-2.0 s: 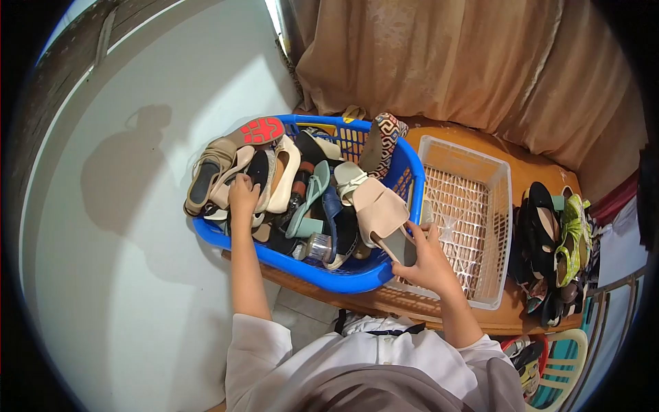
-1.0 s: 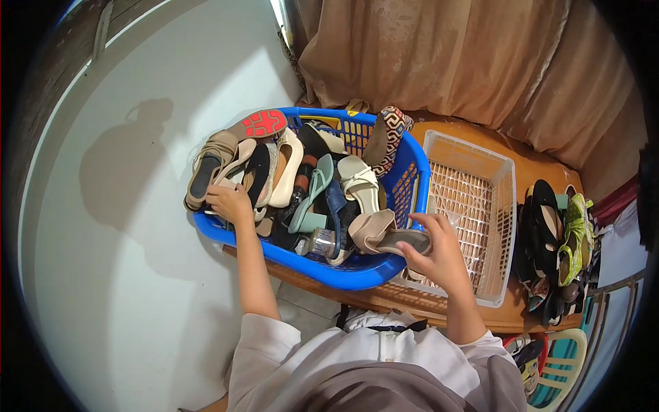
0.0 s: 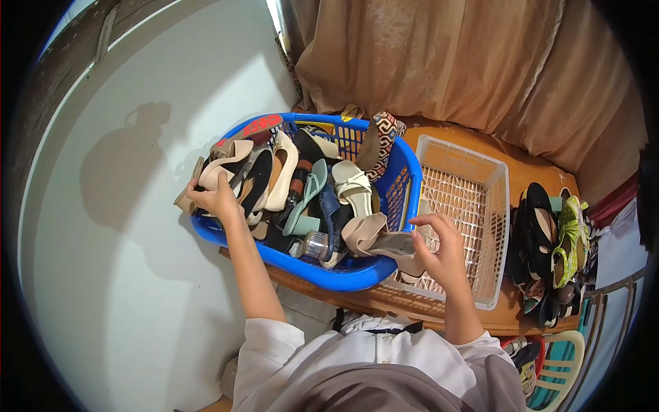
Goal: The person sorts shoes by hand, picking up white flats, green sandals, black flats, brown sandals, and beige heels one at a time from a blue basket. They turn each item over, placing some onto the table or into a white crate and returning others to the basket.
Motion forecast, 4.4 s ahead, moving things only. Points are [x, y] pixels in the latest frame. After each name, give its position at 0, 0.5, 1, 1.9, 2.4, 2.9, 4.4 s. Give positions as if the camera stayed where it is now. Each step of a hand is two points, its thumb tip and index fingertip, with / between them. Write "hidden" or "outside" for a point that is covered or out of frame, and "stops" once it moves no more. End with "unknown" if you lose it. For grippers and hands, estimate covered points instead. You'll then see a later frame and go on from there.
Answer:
beige block-heel mule: [224, 168] [295, 166] [428, 196] [415, 223] [415, 215] [406, 217] [302, 225]
left hand: [220, 171]/[197, 178] [295, 207]/[261, 200] [402, 275]/[401, 251] [410, 222]/[366, 184] [408, 216]/[369, 171] [390, 209]/[371, 174] [310, 219]/[308, 218]
right hand: [417, 234]/[417, 222] [399, 228]/[412, 192] [421, 214]/[449, 180] [408, 223]/[466, 204] [420, 212]/[433, 182] [426, 198]/[441, 160] [392, 259]/[400, 223]

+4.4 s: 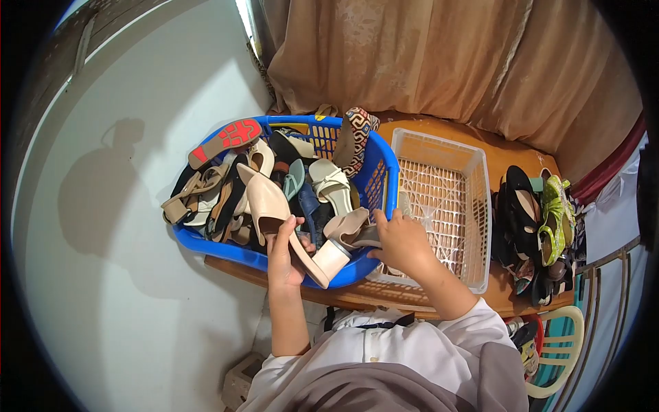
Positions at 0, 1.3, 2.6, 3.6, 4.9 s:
beige block-heel mule: [355, 232] [345, 248] [333, 232] [472, 221] [567, 205]
beige block-heel mule: [283, 225] [315, 210] [296, 207] [444, 218] [549, 215]
left hand: [290, 217]/[288, 217] [308, 218]/[341, 214] [309, 231]/[336, 220] [438, 232]/[442, 225] [557, 212]/[548, 208]
right hand: [376, 251]/[380, 215] [381, 201]/[353, 205] [357, 203]/[342, 166] [465, 267]/[459, 238] [562, 232]/[574, 221]

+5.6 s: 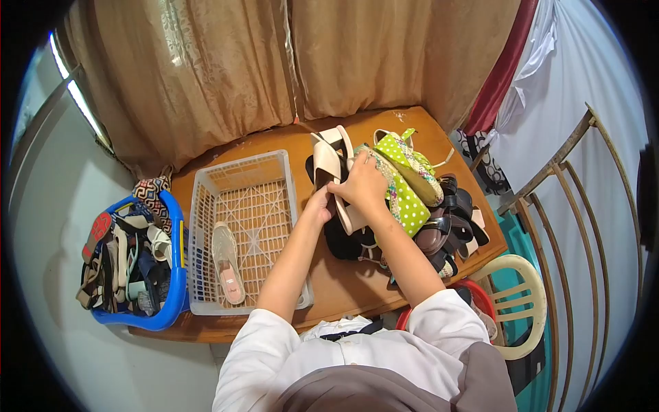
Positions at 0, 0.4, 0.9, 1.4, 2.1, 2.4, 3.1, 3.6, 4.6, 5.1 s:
beige block-heel mule: [345, 154] [344, 156] [337, 165] [324, 173] [326, 208] [333, 225] [336, 243] [369, 277] hidden hidden
beige block-heel mule: [332, 177] [332, 177] [322, 198] [312, 199] [289, 224] [305, 239] [312, 259] [344, 264] [328, 259] [324, 256]
left hand: [331, 178]/[341, 180] [331, 181]/[335, 190] [328, 194]/[305, 171] [316, 188]/[289, 178] [295, 219]/[281, 211] [282, 239]/[298, 230] [312, 261]/[311, 254] [340, 267]/[336, 260] [325, 260]/[318, 258] [332, 273]/[323, 266]
right hand: [332, 187]/[363, 159] [334, 181]/[356, 154] [337, 175]/[343, 152] [340, 210]/[344, 172] [326, 256]/[339, 221] [339, 263]/[335, 246] [360, 264]/[340, 266] [375, 276]/[351, 282] [347, 270]/[354, 262] [338, 284]/[347, 259]

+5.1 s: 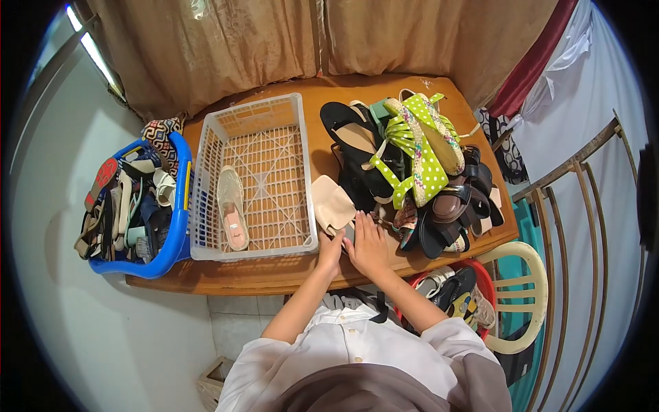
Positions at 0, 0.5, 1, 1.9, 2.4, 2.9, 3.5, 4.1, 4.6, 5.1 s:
beige block-heel mule: [336, 210] [337, 214] [330, 222] stops
black flat with tan insole: [107, 225] [107, 225] [107, 225] [104, 219] [127, 186] [139, 206] [139, 209] [139, 213] [162, 193] [168, 191]
left hand: [343, 228]/[333, 221] [323, 241]/[326, 234] [197, 269]/[200, 267] [109, 235]/[103, 230] [124, 209]/[118, 204] [128, 207]/[119, 203] [124, 209]/[121, 204] [133, 216]/[124, 207] [127, 228]/[118, 219] [118, 219]/[117, 218]
right hand: [348, 240]/[361, 215] [355, 234]/[358, 226] [264, 259]/[266, 257] [142, 240]/[143, 231] [123, 190]/[133, 191] [135, 198]/[138, 184] [134, 198]/[136, 182] [133, 201]/[124, 182] [156, 178]/[159, 166] [161, 175]/[166, 161]

